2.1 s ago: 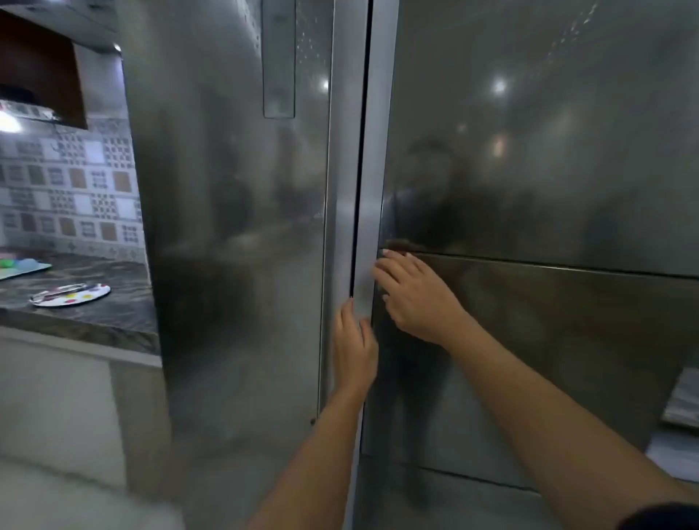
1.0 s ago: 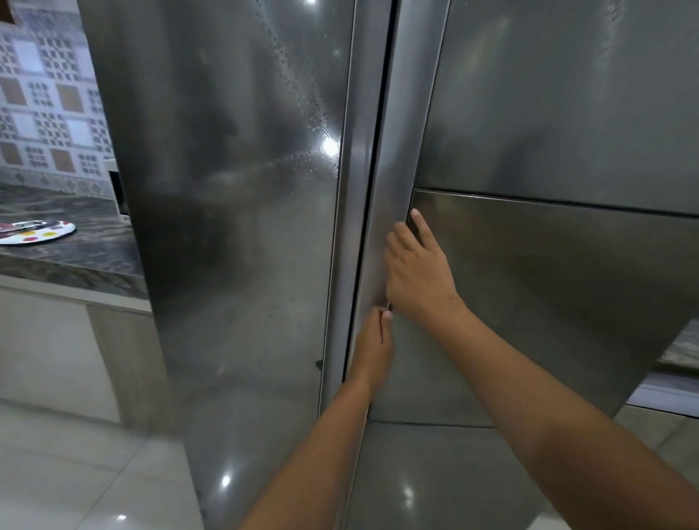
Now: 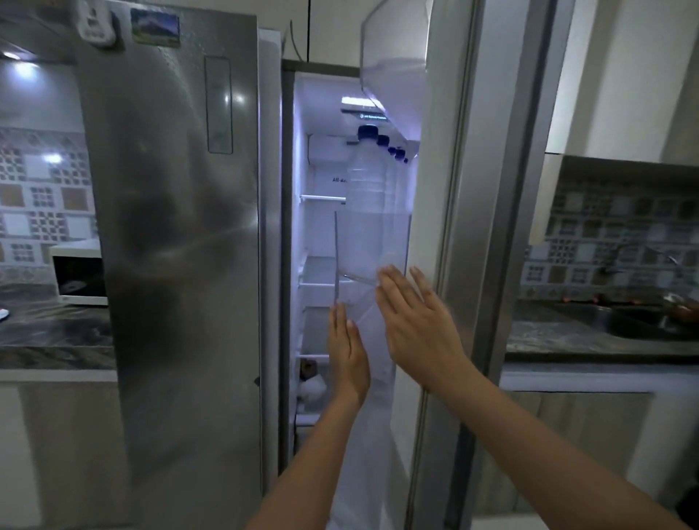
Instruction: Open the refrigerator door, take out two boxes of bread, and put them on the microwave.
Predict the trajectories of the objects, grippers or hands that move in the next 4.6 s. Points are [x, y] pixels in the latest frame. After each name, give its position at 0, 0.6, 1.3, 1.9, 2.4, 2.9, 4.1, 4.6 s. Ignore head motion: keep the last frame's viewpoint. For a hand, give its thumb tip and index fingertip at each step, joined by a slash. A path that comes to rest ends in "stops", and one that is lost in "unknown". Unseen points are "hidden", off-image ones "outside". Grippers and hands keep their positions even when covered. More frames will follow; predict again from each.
wide stainless steel refrigerator door: [448, 306] [553, 315] [581, 301] [584, 300] [460, 297] stops
left hand: [348, 321]/[337, 301] [454, 252]/[442, 233] [553, 266]/[555, 228] [548, 276]/[556, 244] [421, 272]/[420, 255] [345, 276]/[334, 264] [363, 281]/[349, 268] [359, 283]/[345, 269]
right hand: [393, 317]/[393, 289] [495, 287]/[490, 249] [582, 294]/[608, 232] [623, 289]/[650, 232] [452, 269]/[450, 255] [380, 288]/[385, 277] [374, 280]/[386, 272] [370, 281]/[376, 273]

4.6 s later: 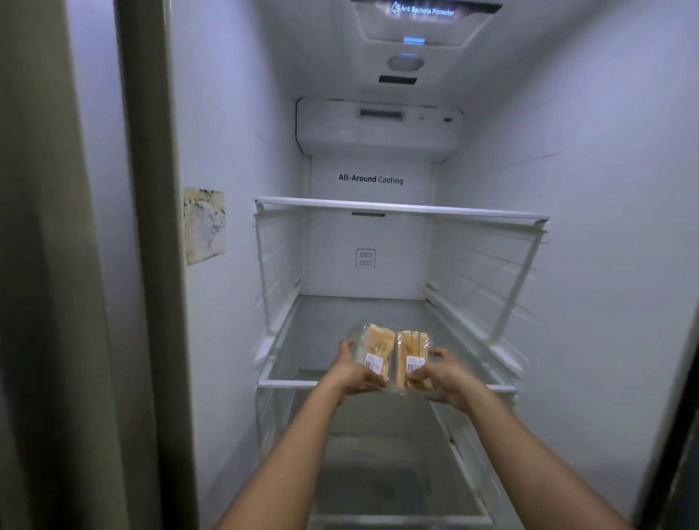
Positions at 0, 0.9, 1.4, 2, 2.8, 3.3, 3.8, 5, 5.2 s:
clear plastic box of bread: [376, 353] [344, 500] outside hidden hidden outside outside outside outside
clear plastic box of bread: [413, 358] [435, 519] hidden hidden hidden outside outside [10, 269] [14, 267]
left hand: [385, 385]/[358, 342] outside/[329, 447] outside unknown
right hand: [411, 381]/[421, 355] outside/[452, 466] unknown

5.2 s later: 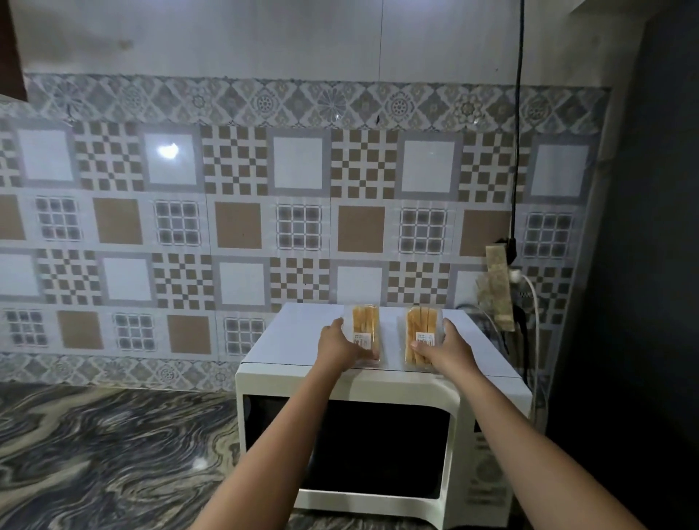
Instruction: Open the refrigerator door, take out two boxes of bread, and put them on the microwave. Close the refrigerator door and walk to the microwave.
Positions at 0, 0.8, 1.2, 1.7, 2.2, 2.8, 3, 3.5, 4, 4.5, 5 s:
clear plastic box of bread: [364, 332] [361, 322] [359, 323] [345, 364] hidden hidden hidden hidden hidden hidden hidden
left hand: [382, 352]/[352, 326] [371, 343]/[357, 324] [364, 336]/[344, 326] [495, 502]/[459, 428] unknown
right hand: [412, 342]/[437, 324] [411, 333]/[419, 329] [434, 362]/[444, 366] outside unknown

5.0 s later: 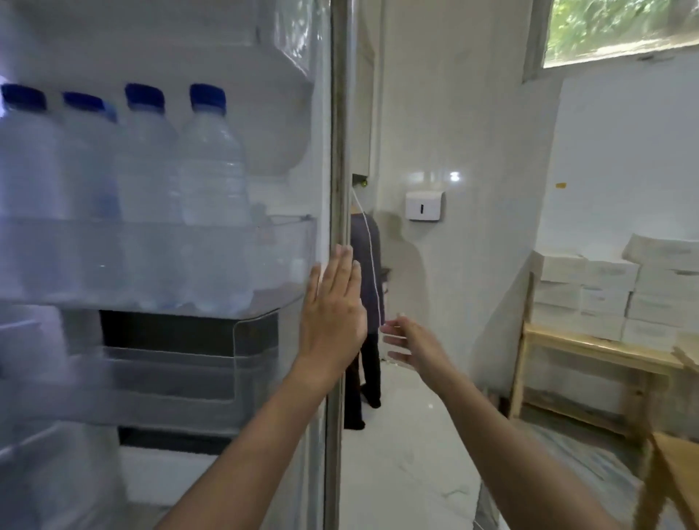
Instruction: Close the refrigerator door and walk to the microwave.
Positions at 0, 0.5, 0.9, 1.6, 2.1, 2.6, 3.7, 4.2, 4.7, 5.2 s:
wide stainless steel refrigerator door: [186, 361] [230, 381] [204, 413] [75, 467] outside outside outside outside outside outside
left hand: [353, 305]/[353, 261] [309, 318]/[309, 269] [262, 349]/[262, 289] outside outside outside outside outside outside unknown
right hand: [397, 316]/[384, 324] [347, 304]/[336, 311] [330, 323]/[326, 327] [95, 452]/[103, 440] outside outside outside outside outside outside

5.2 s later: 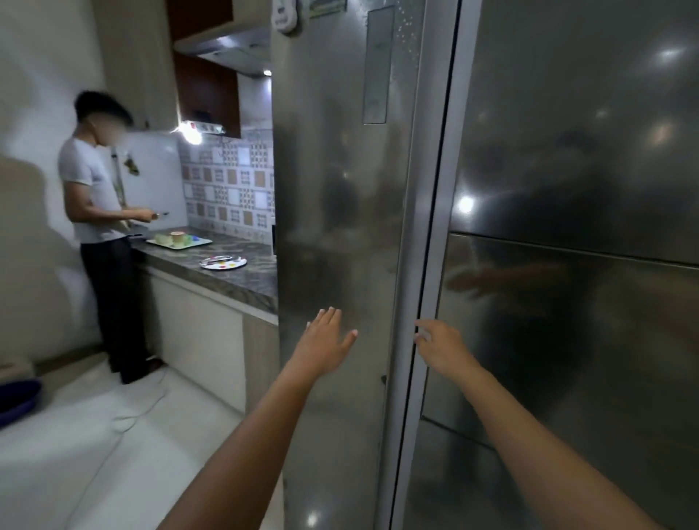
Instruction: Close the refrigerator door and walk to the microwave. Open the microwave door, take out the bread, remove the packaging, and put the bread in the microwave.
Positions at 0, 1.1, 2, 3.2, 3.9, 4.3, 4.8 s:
white microwave door with dark window: [289, 241] [289, 241] [289, 241] [289, 241] [295, 245] [299, 250] [303, 254]
left hand: [355, 329]/[336, 306] [167, 257]/[153, 250] [216, 235]/[215, 232] [315, 241]/[310, 246] stops
right hand: [417, 334]/[415, 321] [210, 254]/[208, 255] [247, 239]/[250, 240] [327, 231]/[329, 227] stops

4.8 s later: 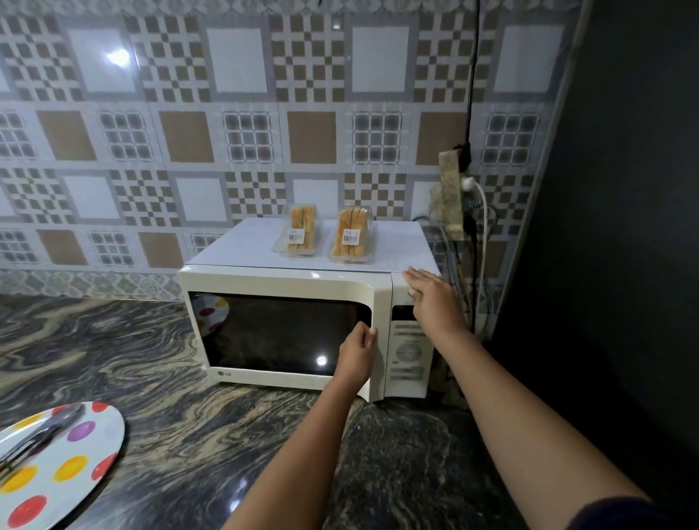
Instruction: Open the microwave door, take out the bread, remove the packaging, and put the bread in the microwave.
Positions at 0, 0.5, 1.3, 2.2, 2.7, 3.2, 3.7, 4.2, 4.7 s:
white microwave door with dark window: [286, 333] [285, 350] [229, 386] [193, 374] [179, 355] stops
left hand: [374, 329]/[369, 347] [353, 378]/[347, 401] outside/[82, 526] outside outside/[70, 518] [249, 258]/[243, 248] [311, 236]/[282, 226] [318, 240]/[311, 231] [304, 260]/[292, 233]
right hand: [419, 292]/[406, 270] [389, 284]/[384, 287] [37, 504]/[61, 449] outside outside/[252, 486] [340, 282]/[349, 259] [331, 233]/[380, 225] [323, 244]/[360, 225] [333, 271]/[356, 242]

